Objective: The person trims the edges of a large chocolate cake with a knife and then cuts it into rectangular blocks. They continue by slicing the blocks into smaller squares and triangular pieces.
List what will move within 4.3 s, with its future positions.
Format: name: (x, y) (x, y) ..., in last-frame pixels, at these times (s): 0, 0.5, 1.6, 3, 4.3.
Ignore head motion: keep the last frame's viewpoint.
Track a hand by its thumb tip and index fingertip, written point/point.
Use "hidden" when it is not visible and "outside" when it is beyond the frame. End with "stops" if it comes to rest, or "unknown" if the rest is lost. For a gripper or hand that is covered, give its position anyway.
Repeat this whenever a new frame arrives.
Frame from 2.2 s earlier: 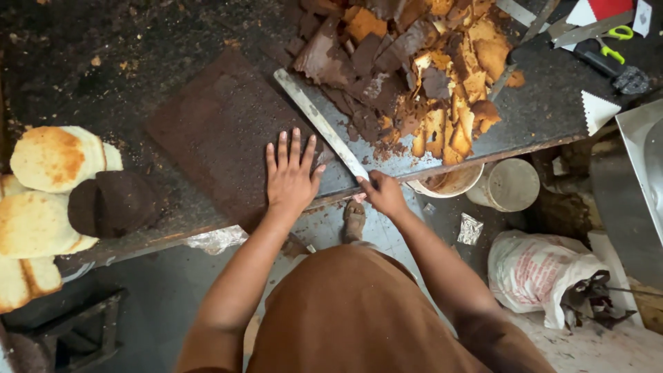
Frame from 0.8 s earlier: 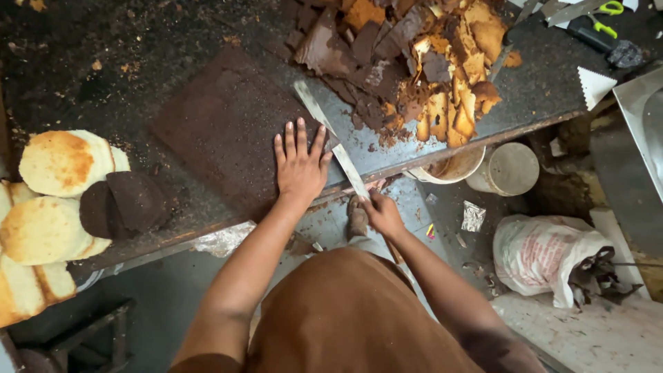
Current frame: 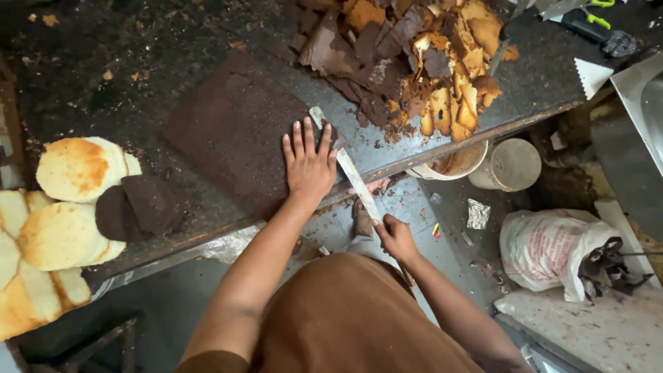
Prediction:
long serrated knife: (360, 189) (347, 176) (328, 183) (322, 190) (338, 122)
large chocolate cake slab: (247, 133) (247, 133) (250, 115) (249, 112) (244, 121)
left hand: (334, 152)/(327, 124) (339, 152)/(328, 123) (295, 182)/(273, 159) (278, 198)/(246, 181) (264, 177)/(242, 169)
right hand: (374, 222)/(381, 234) (363, 210)/(372, 218) (358, 222)/(369, 227) (356, 220)/(369, 223) (357, 169)/(366, 180)

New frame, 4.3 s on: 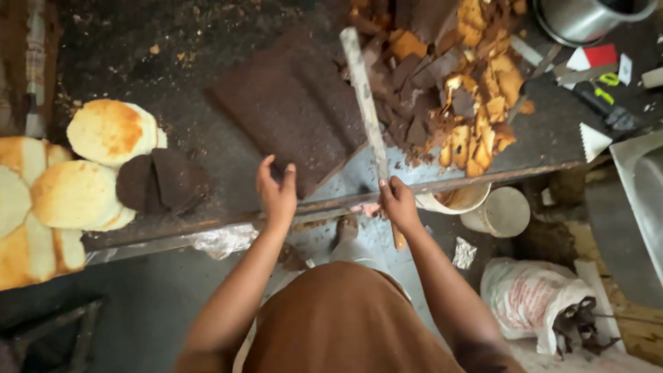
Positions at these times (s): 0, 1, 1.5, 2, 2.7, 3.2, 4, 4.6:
long serrated knife: (373, 133) (378, 75) (405, 13) (424, 40) (432, 129) (432, 147) (396, 148) (454, 153)
large chocolate cake slab: (290, 109) (292, 114) (306, 115) (320, 108) (315, 129) (326, 130) (345, 138) (341, 153)
left hand: (294, 166)/(274, 154) (286, 129)/(241, 118) (295, 69)/(251, 66) (351, 82)/(330, 52) (404, 106)/(398, 79) (392, 147)/(381, 112) (401, 158)/(389, 122) (377, 172)/(368, 138)
right hand: (380, 181)/(386, 194) (397, 104)/(404, 112) (418, 39)/(422, 39) (431, 79)/(437, 78) (425, 176)/(430, 173) (426, 194)/(422, 204) (403, 192)/(401, 201) (429, 206)/(440, 196)

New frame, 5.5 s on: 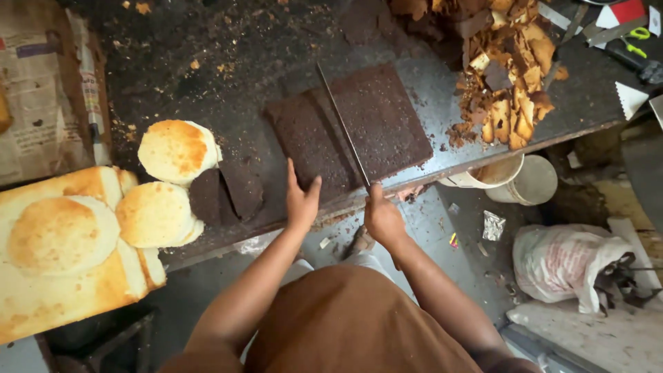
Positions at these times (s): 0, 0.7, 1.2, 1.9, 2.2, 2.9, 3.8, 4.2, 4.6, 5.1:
long serrated knife: (354, 155) (348, 147) (347, 147) (344, 145) (358, 135) stops
large chocolate cake slab: (348, 133) (331, 124) stops
left hand: (318, 179)/(288, 160) (298, 186)/(277, 168) (329, 147)/(314, 118) (332, 137)/(319, 107) (334, 138)/(321, 107) (340, 136)/(326, 107) (341, 136)/(327, 106) (341, 135)/(327, 106) (341, 135)/(327, 105) (349, 128)/(336, 96)
right hand: (368, 200)/(374, 194) (363, 194)/(368, 186) (362, 192)/(366, 183) (360, 190)/(363, 182) (371, 182)/(375, 173) (374, 181)/(378, 174) stops

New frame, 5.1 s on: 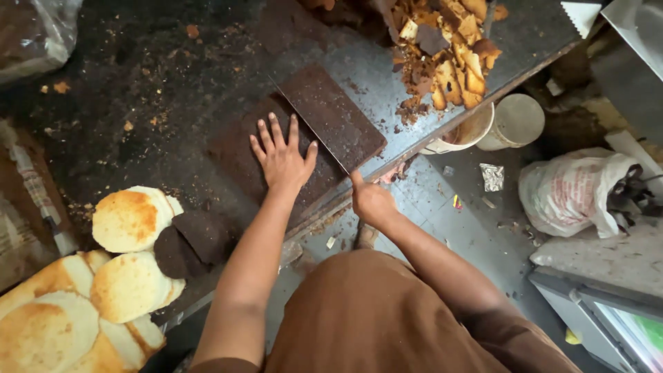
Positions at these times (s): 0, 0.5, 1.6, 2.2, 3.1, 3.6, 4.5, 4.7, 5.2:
long serrated knife: (328, 150) (327, 149) (327, 146) (322, 143) (328, 151) (318, 146) (347, 154) (361, 128) (331, 129)
large chocolate cake slab: (297, 140) (297, 140) (297, 140) (297, 140) (297, 140) (297, 140) (284, 161) (286, 160) (279, 158)
rectangular chocolate cake block: hidden hidden hidden hidden hidden hidden (340, 111) (353, 91) (344, 92)
left hand: (314, 144)/(292, 116) (314, 145)/(294, 115) (317, 144)/(296, 114) (314, 145)/(293, 114) (316, 148)/(294, 117) (315, 150)/(294, 119) (301, 153)/(269, 128) (273, 195)/(243, 189) (277, 194)/(248, 189)
right hand: (357, 191)/(357, 181) (357, 190)/(357, 183) (360, 190)/(359, 180) (358, 183)/(355, 173) (366, 191)/(358, 175) (352, 180)/(345, 169) (382, 189)/(380, 181) (383, 171)/(387, 165) (347, 162)/(349, 159)

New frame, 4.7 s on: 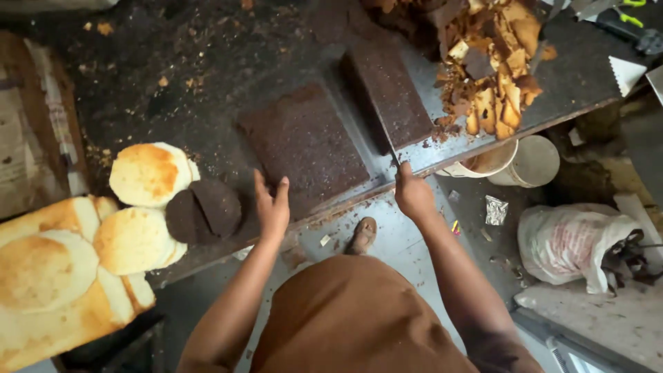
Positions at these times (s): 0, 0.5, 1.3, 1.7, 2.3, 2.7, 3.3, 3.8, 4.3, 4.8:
long serrated knife: (385, 133) (357, 127) (355, 96) (347, 176) (350, 173) (345, 168) (346, 166) (361, 192) (364, 196) (364, 198)
large chocolate cake slab: (304, 147) (297, 145) (310, 156) (314, 157) (314, 157) (310, 153) stops
left hand: (287, 179)/(257, 167) (290, 179)/(262, 168) (304, 209)/(260, 187) (301, 205)/(259, 184) (299, 203)/(259, 183) (298, 202)/(259, 180) (334, 173)/(317, 140) (307, 180)/(300, 161) (334, 181)/(323, 154) (336, 175)/(325, 149)
right hand: (397, 179)/(402, 175) (365, 163)/(367, 160) (369, 135)/(372, 127) (361, 209)/(362, 194) (364, 205)/(364, 193) (361, 203)/(363, 193) (364, 208)/(360, 179) (383, 235)/(376, 207) stops

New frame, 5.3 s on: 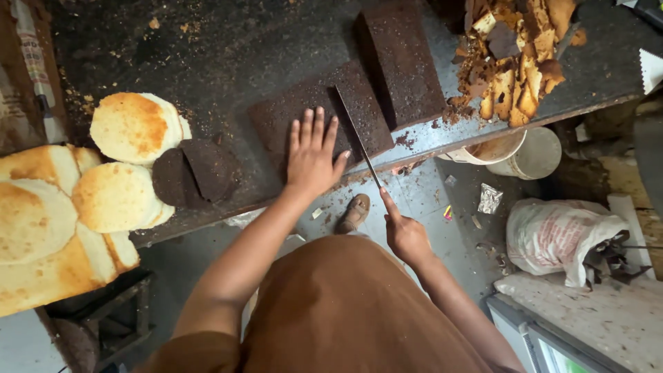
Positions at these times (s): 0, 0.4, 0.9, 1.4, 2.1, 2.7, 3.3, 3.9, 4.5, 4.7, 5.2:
long serrated knife: (373, 172) (374, 178) (375, 179) (375, 177) (374, 177) (367, 178) (411, 188) (362, 107) (347, 175) (344, 176) (358, 165)
large chocolate cake slab: (320, 124) (320, 124) (320, 124) (320, 124) (320, 124) (320, 124) (325, 136) (308, 114) (317, 109) stops
left hand: (344, 149)/(333, 119) (351, 149)/(339, 114) (352, 149)/(341, 114) (352, 151)/(343, 116) (351, 148)/(342, 113) (349, 150)/(340, 116) (322, 129)/(284, 97) (319, 168)/(281, 154) (317, 161)/(286, 146) (315, 160)/(285, 146) (310, 145)/(269, 122)
right hand: (387, 218)/(386, 191) (387, 223)/(385, 196) (389, 225)/(385, 198) (388, 222)/(386, 193) (386, 217)/(383, 187) (382, 218)/(378, 189) (414, 234)/(417, 219) (371, 151)/(381, 120) (374, 213)/(362, 185) (374, 215)/(359, 187) (378, 203)/(381, 179)

